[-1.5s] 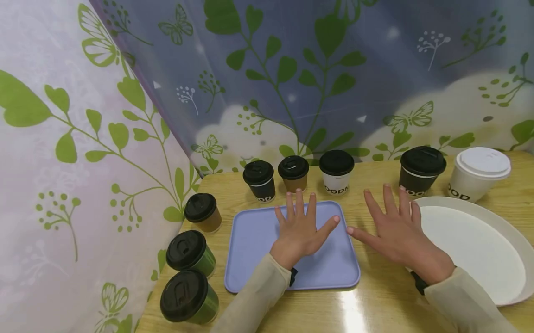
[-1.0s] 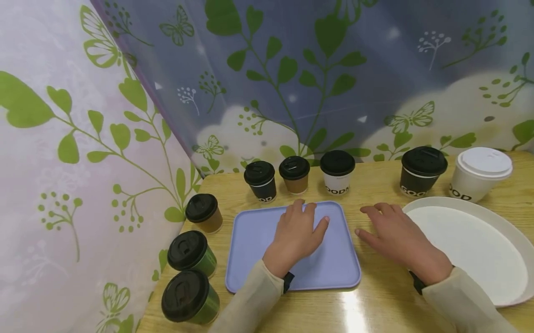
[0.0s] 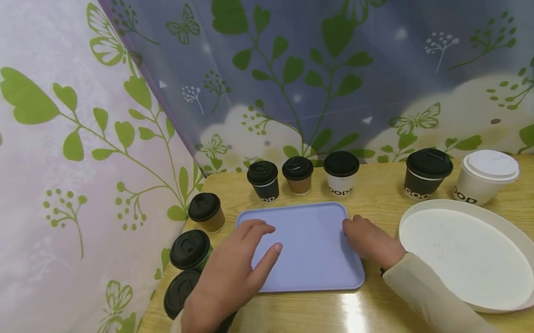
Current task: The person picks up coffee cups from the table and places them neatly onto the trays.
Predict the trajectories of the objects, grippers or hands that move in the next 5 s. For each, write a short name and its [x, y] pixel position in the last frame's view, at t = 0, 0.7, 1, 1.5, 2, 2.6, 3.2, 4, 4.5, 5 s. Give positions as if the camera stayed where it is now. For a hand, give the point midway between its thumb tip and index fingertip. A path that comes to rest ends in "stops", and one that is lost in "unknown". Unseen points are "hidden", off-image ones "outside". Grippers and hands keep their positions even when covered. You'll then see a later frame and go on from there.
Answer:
green coffee cup with black lid: [187, 294] [187, 294] [187, 294] [187, 294] [187, 294] [196, 293] [203, 291] [223, 268] [233, 251] [249, 243]
left hand: [277, 236] [227, 236] [215, 243] [192, 262] [197, 274] [198, 282] [206, 277] [225, 256] [236, 241] [250, 233]

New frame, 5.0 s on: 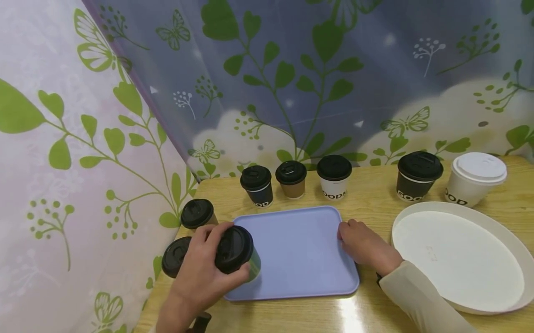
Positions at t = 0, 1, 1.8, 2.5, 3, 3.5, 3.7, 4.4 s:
green coffee cup with black lid: [238, 253] [257, 241] [262, 235] [261, 229] [260, 226] [256, 224] stops
left hand: [243, 239] [260, 227] [265, 221] [264, 215] [262, 211] [258, 209] stops

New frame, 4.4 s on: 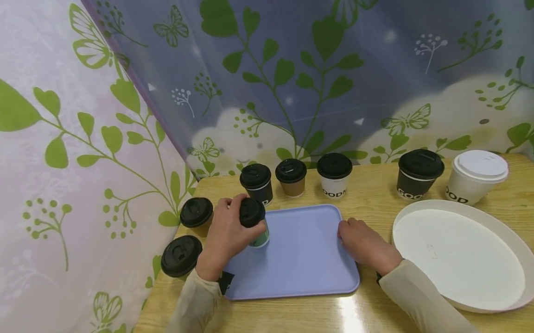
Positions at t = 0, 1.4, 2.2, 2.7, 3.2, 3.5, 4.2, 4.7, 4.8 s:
green coffee cup with black lid: [254, 221] [245, 220] [243, 219] [242, 220] stops
left hand: [255, 207] [247, 205] stops

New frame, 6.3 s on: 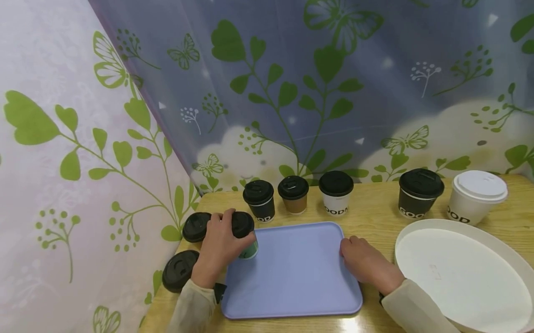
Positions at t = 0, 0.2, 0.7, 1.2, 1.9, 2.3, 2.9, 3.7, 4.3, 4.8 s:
green coffee cup with black lid: [184, 274] [184, 274] [184, 274] [184, 274] [184, 274] [184, 274] [192, 275] [193, 275] [195, 274] [199, 272]
left hand: [245, 217] [245, 216] [245, 216] [235, 218] [200, 246] [200, 252] [203, 258] [203, 253] stops

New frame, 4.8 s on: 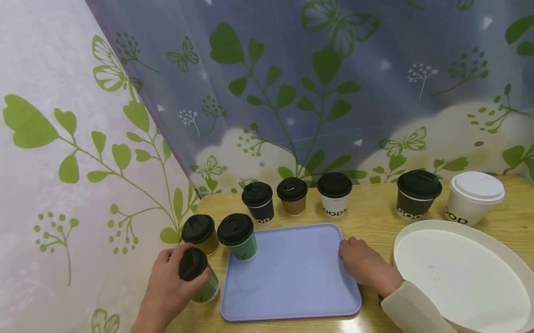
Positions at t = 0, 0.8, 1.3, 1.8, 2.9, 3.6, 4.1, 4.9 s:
green coffee cup with black lid: [198, 274] [203, 272] [213, 272] [223, 273] [235, 270] [239, 269] [237, 274] [236, 275]
left hand: [205, 254] [210, 252] [221, 253] [231, 255] [241, 249] [246, 249] [243, 254] [242, 255]

